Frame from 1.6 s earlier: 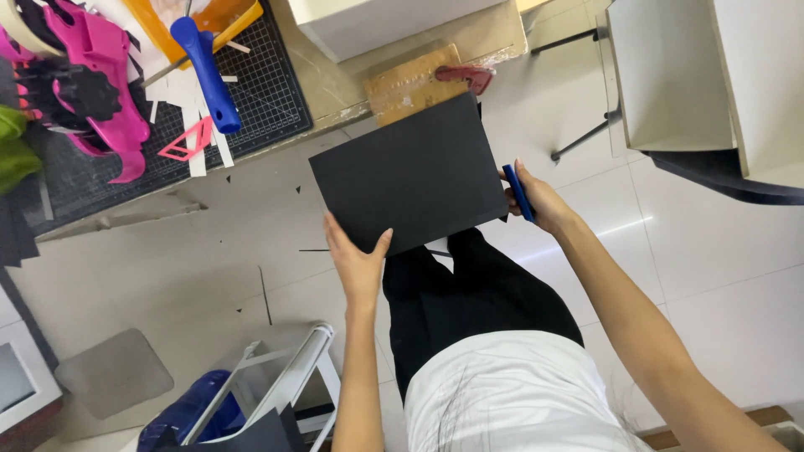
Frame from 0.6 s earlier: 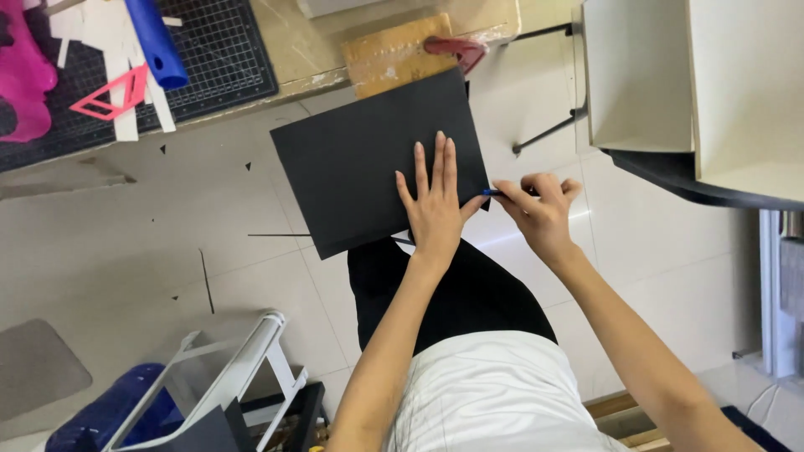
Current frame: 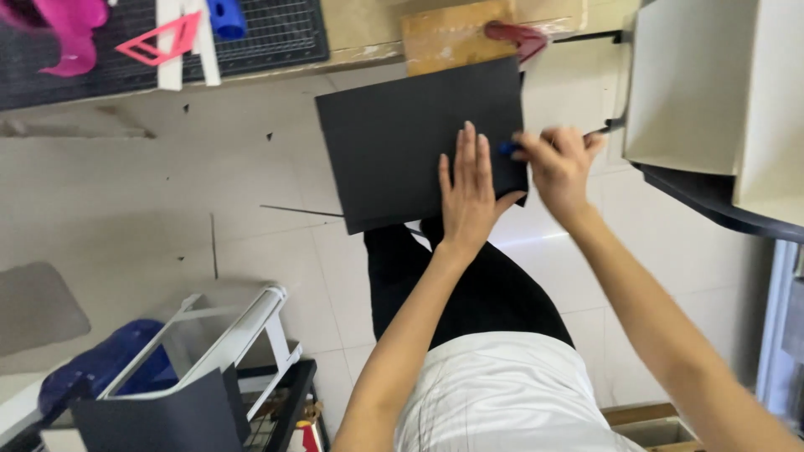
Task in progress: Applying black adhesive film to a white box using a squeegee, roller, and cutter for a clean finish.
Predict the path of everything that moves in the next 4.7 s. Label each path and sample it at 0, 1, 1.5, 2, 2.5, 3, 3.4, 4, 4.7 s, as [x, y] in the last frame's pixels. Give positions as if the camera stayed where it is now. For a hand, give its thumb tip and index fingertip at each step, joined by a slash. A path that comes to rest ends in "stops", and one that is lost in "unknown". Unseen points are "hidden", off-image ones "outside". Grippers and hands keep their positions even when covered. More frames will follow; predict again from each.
white box wrapped in black film: [423, 143] [502, 112] [503, 110] [496, 116] [503, 116] [496, 123] [489, 116] [496, 124] [503, 124]
blue squeegee: [513, 147] [535, 167] [479, 177] [522, 156] [452, 195] [441, 200] [449, 164] [454, 112] [504, 171]
left hand: [525, 188]/[482, 139] [466, 195]/[425, 149] [463, 195]/[425, 148] [450, 198]/[425, 151] [446, 198]/[426, 152] [440, 197]/[402, 150] [430, 191]/[392, 143] [432, 204]/[407, 157] [437, 178]/[415, 155]
right hand: [517, 139]/[517, 133] [535, 169]/[551, 151] [494, 178]/[508, 157] [516, 161]/[533, 140] [464, 199]/[472, 183] [445, 204]/[455, 190] [453, 168]/[465, 149] [465, 115]/[475, 94] [505, 180]/[528, 163]

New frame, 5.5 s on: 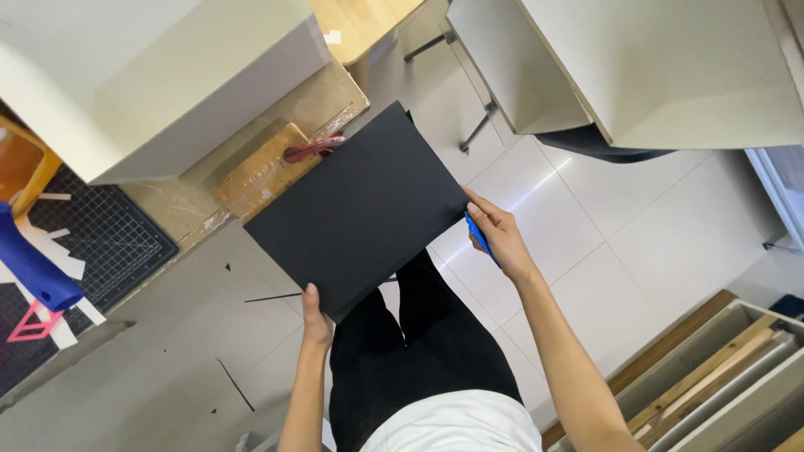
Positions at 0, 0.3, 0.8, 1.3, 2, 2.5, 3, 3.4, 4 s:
white box wrapped in black film: [358, 211] [358, 213] [319, 256] [332, 235] [338, 232] [320, 246] [332, 236] [358, 225] [308, 277]
blue squeegee: [480, 236] [484, 235] [438, 255] [461, 223] [321, 268] [390, 197] [386, 249] [488, 252] [433, 337]
left hand: [305, 282]/[317, 259] [299, 249]/[320, 238] [290, 306]/[280, 307] [302, 308]/[287, 296] [317, 292]/[296, 277] [293, 271]/[267, 251] [284, 257]/[287, 235] [292, 252]/[289, 233] [317, 248]/[308, 243]
right hand: [471, 206]/[461, 188] [471, 204]/[459, 188] [407, 231]/[401, 220] [438, 207]/[421, 214] [314, 282]/[300, 255] [360, 229]/[360, 203] [362, 273]/[362, 252] [477, 254]/[481, 247] [406, 323]/[389, 344]

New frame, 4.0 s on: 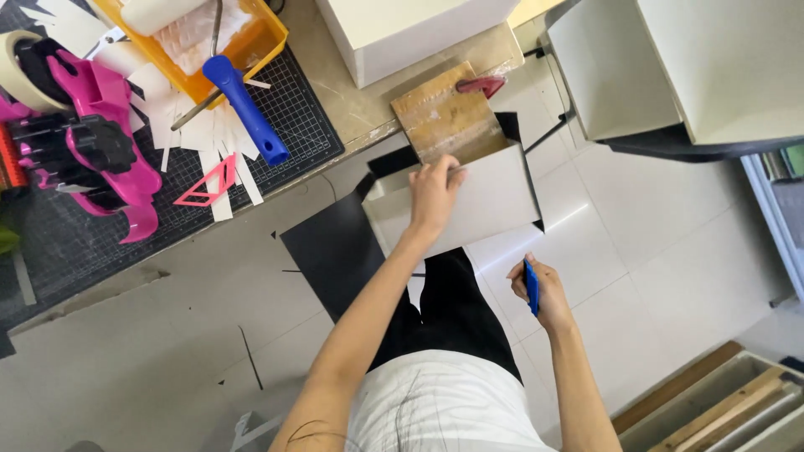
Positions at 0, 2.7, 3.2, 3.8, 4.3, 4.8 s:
white box wrapped in black film: [450, 201] hidden hidden outside outside outside
blue squeegee: [531, 286] [74, 233] [83, 210] stops
metal L-shaped ruler: hidden outside outside outside outside [30, 194]
right hand: [530, 254]/[509, 275] [54, 262]/[21, 223] outside outside outside [68, 251]/[45, 199]

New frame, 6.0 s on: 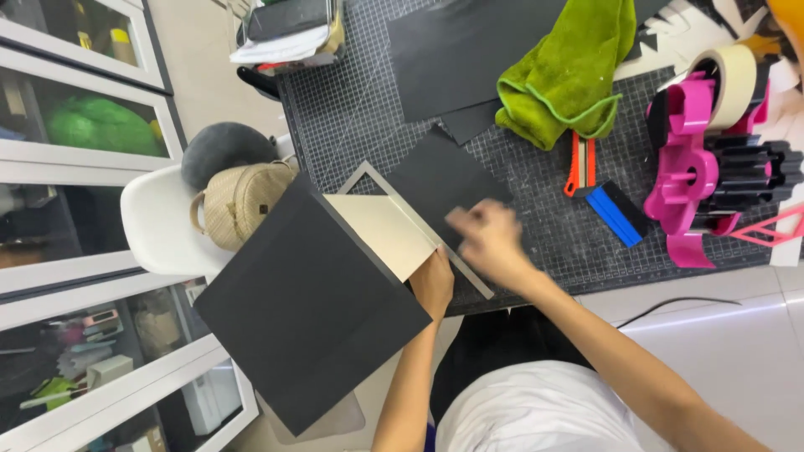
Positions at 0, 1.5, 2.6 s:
white box wrapped in black film: [320, 295] [346, 294] [308, 290]
orange utility knife: [580, 166] [413, 196] [528, 182]
left hand: [438, 235]/[439, 246] [382, 263]/[375, 263] [418, 253]/[426, 252]
right hand: [475, 236]/[465, 211] [429, 220]/[405, 194] [460, 291]/[451, 232]

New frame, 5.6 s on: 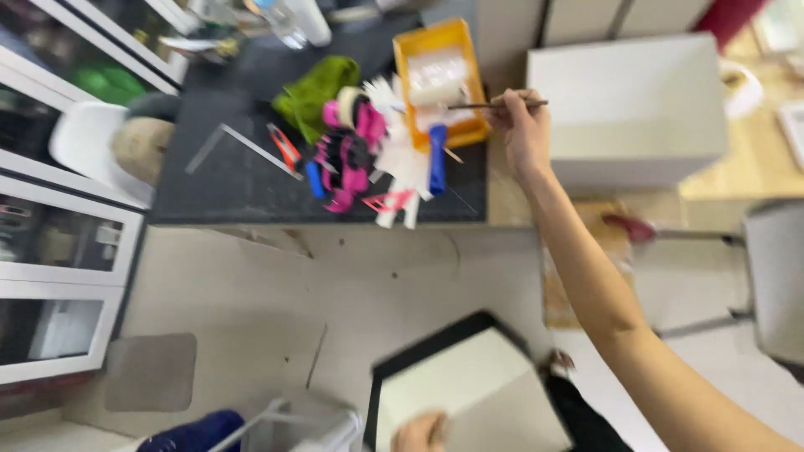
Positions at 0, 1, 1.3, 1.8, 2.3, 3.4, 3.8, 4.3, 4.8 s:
wooden glue brush: [492, 104] [737, 330] [708, 317] [662, 302] [664, 261] [659, 292] [675, 353] [681, 322] [664, 266]
right hand: [507, 93]/[509, 100] [763, 343]/[751, 330] [731, 324]/[718, 313] [651, 319]/[650, 316] [660, 283]/[654, 269] [643, 291]/[649, 292] [660, 351]/[664, 351] [657, 330]/[663, 328] [645, 281]/[651, 282]

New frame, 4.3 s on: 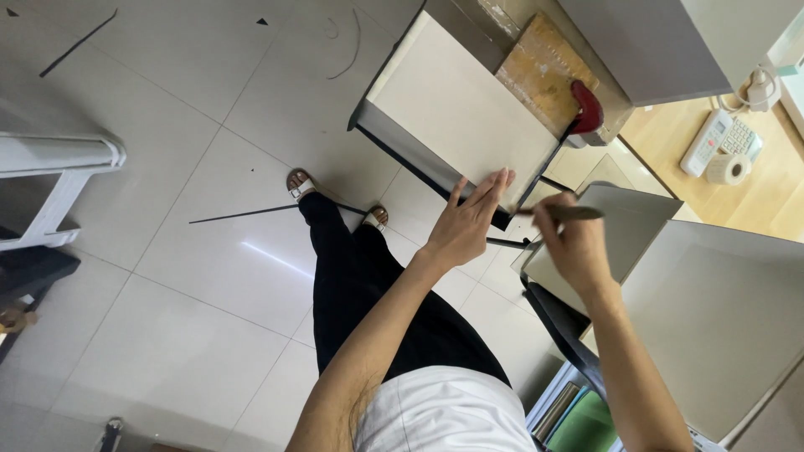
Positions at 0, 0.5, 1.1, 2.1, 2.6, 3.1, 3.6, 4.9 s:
white box wrapped in black film: [459, 116] [459, 115] [460, 116] [534, 169] [529, 168] [529, 169] [530, 168] [523, 170]
wooden glue brush: [559, 212] [589, 159] [660, 128] [531, 135] [527, 139] [493, 156] [503, 148] [541, 81]
left hand: [471, 222]/[509, 175] [469, 222]/[509, 172] [484, 208]/[505, 164] [444, 163]/[438, 96] [427, 156]/[415, 102] [424, 124]/[413, 101] stops
right hand: [534, 209]/[539, 210] [560, 162]/[562, 167] [634, 116]/[631, 123] [518, 119]/[516, 113] [497, 137]/[493, 134] [479, 146]/[478, 143] [480, 149]/[473, 152] [518, 79]/[518, 105]

